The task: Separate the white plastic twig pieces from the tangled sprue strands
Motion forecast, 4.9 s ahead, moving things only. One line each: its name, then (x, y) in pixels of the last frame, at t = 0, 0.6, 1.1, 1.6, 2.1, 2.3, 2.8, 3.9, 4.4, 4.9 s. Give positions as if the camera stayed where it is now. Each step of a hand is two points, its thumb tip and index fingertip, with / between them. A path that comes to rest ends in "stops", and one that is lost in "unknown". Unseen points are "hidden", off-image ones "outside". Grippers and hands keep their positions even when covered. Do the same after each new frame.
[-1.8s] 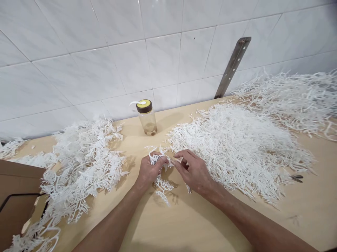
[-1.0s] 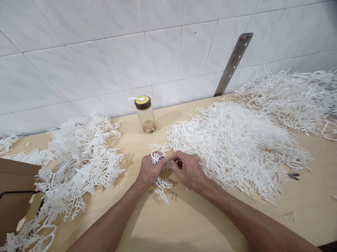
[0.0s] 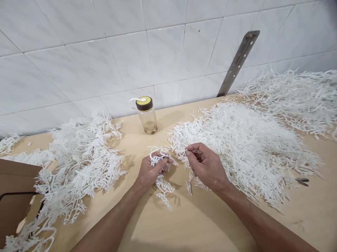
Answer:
left hand: (169, 159)/(168, 160) (168, 158)/(164, 156) (161, 153)/(161, 158) (151, 149)/(157, 152) (161, 153)/(161, 159) (163, 154)/(160, 162) (168, 159)/(165, 164) (165, 157)/(164, 163) (167, 158)/(165, 162) (171, 162)/(168, 164)
right hand: (187, 152)/(187, 152) (190, 153)/(188, 150) (179, 162)/(176, 164) (181, 161)/(178, 160) (181, 171)/(173, 164) (187, 173)/(176, 167) (177, 163)/(173, 156) (180, 159)/(177, 158) (178, 161)/(174, 158) (178, 161)/(176, 164)

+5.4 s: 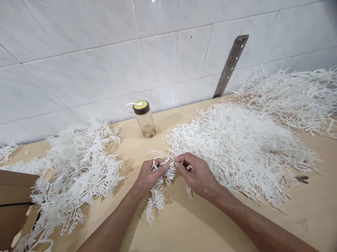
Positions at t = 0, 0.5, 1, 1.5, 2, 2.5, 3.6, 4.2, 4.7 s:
right hand: (178, 163)/(176, 165) (180, 164)/(176, 166) (178, 164)/(176, 167) (188, 152)/(186, 152) (179, 162)/(174, 163) (180, 165)/(177, 166) (182, 159)/(178, 158) (176, 165)/(173, 165) (177, 166)/(175, 167)

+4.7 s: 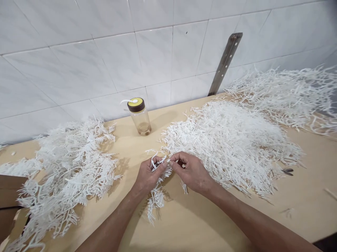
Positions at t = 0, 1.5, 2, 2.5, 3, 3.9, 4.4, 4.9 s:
right hand: (172, 163)/(170, 164) (189, 149)/(188, 152) (169, 162)/(167, 159) (172, 158)/(174, 157) (169, 162)/(169, 160) (169, 163)/(169, 164) (170, 163)/(170, 165) (175, 157)/(174, 162)

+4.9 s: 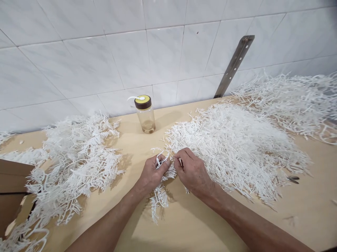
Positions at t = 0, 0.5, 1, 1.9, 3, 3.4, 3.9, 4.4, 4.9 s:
left hand: (172, 161)/(166, 170) (169, 156)/(163, 160) (169, 156)/(163, 162) (172, 162)/(167, 164) (172, 160)/(166, 169) (170, 157)/(164, 166) (169, 157)/(163, 165) (171, 158)/(166, 168) (171, 160)/(167, 169)
right hand: (179, 156)/(177, 161) (182, 154)/(179, 154) (174, 161)/(172, 161) (176, 163)/(174, 163) (182, 159)/(181, 163) (187, 153)/(184, 153) (173, 163)/(170, 164) (175, 163)/(173, 165) (175, 165)/(173, 168)

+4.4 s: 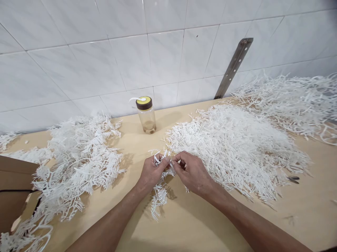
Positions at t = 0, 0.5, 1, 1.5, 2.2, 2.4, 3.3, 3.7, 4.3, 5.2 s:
left hand: (171, 157)/(166, 167) (171, 160)/(167, 168) (169, 164)/(165, 170) (171, 158)/(168, 169) (170, 158)/(166, 164) (169, 157)/(166, 165) (168, 155)/(163, 164) (169, 156)/(163, 163) (169, 156)/(164, 164) (173, 165)/(169, 155)
right hand: (175, 162)/(173, 165) (175, 164)/(173, 167) (178, 162)/(178, 166) (195, 146)/(196, 146) (174, 164)/(172, 168) (174, 165)/(174, 170) (192, 151)/(190, 151) (172, 166)/(170, 166) (170, 173)/(167, 180) (182, 156)/(180, 158)

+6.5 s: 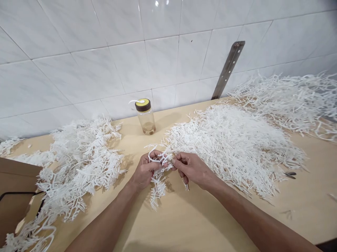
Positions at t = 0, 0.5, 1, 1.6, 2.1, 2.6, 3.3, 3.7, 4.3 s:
white plastic sprue strand with twigs: (160, 174) (155, 169) (153, 165) (157, 176) (158, 173) (159, 179) (158, 177) (154, 179) (162, 182)
left hand: (162, 167)/(164, 161) (153, 153)/(155, 151) (145, 151)/(147, 147) (171, 166)/(171, 156) (161, 153)/(161, 152) (169, 162)/(170, 161) (169, 167)/(175, 163) (168, 163)/(170, 165) (167, 156)/(165, 162)
right hand: (173, 160)/(176, 168) (176, 154)/(178, 163) (182, 154)/(186, 161) (173, 161)/(176, 165) (179, 152)/(178, 149) (174, 155)/(177, 156) (177, 151)/(181, 158) (176, 154)/(179, 157) (177, 155)/(176, 156)

